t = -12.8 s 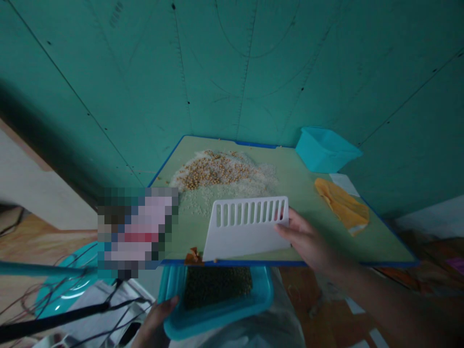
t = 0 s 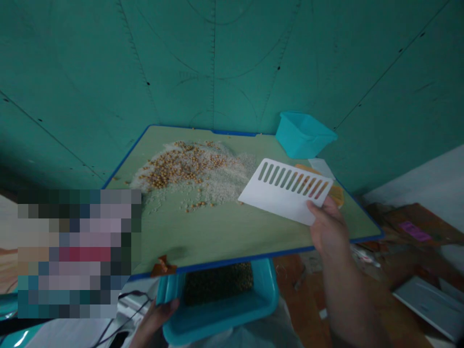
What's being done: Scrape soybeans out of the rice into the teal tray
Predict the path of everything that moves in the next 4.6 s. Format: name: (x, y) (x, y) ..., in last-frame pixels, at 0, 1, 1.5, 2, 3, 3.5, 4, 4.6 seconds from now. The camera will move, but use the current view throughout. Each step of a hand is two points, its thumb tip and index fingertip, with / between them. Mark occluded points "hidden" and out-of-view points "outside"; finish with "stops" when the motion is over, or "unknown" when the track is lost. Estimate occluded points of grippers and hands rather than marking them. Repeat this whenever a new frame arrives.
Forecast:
white slotted scraper: (287, 191) (281, 199) (266, 235) (272, 171) (236, 184) (234, 188) (228, 186) (220, 195)
teal tray with dark beans: (218, 297) (218, 297) (217, 297) (216, 297) (207, 305) stops
left hand: (177, 285)/(170, 274) (175, 293)/(171, 287) unknown
right hand: (306, 200)/(308, 187) (303, 205)/(304, 194) (293, 237)/(288, 223) (284, 195)/(283, 174) (258, 183)/(256, 180) (253, 185)/(252, 179) (249, 184)/(247, 178) (243, 192)/(242, 186)

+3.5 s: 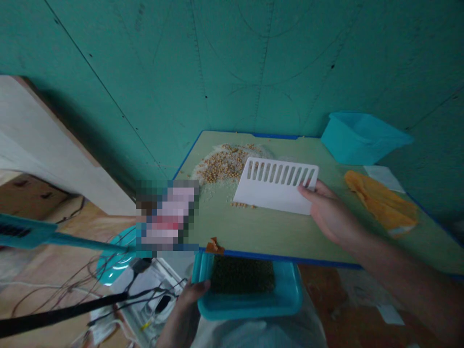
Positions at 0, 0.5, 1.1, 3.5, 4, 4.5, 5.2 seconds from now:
white slotted scraper: (277, 186) (272, 183) (265, 190) (263, 221) (266, 240) (272, 249) (273, 248)
left hand: (208, 279)/(212, 276) (208, 277)/(213, 265) (208, 276)/(214, 266) unknown
right hand: (299, 184)/(296, 179) (295, 183)/(291, 177) (288, 190)/(286, 184) (292, 214)/(284, 217) (303, 246)/(292, 243) (307, 253)/(301, 255) (308, 253)/(303, 255)

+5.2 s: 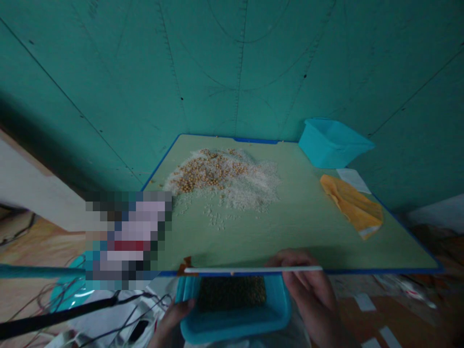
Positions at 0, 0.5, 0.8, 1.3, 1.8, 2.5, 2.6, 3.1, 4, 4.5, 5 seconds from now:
white slotted scraper: (252, 270) (253, 268) (247, 285) (226, 275) (241, 226) (264, 184) (264, 178) (250, 180) (259, 192) (253, 212) (255, 212)
left hand: (188, 293)/(184, 283) (194, 294)/(184, 290) (188, 297)/(178, 285) (190, 294)/(184, 282) (185, 298)/(190, 302) (185, 304)/(183, 296) (185, 302)/(186, 294) (188, 305)/(181, 302) (185, 303)/(190, 297) unknown
right hand: (288, 271)/(282, 274) (283, 274)/(277, 267) (281, 295)/(275, 286) (267, 282)/(242, 277) (276, 237)/(246, 225) (279, 189)/(267, 188) (279, 184)/(269, 183) (266, 183)/(254, 182) (274, 201)/(266, 197) (270, 216)/(260, 215) (272, 220)/(262, 218)

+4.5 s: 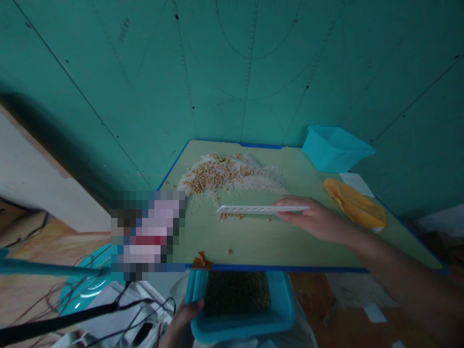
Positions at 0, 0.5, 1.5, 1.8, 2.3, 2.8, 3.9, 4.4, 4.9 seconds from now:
white slotted scraper: (261, 210) (263, 210) (300, 218) (292, 234) (289, 251) (241, 206) (259, 194) (253, 206) (251, 212)
teal tray with dark beans: hidden hidden (246, 303) (247, 300) (237, 301) (232, 300) stops
right hand: (277, 213)/(268, 213) (279, 217)/(270, 216) (313, 222)/(307, 218) (309, 240)/(299, 234) (310, 257)/(298, 250) (259, 215)/(251, 209) (273, 202)/(271, 194) (271, 215)/(267, 206) (271, 220)/(265, 211)

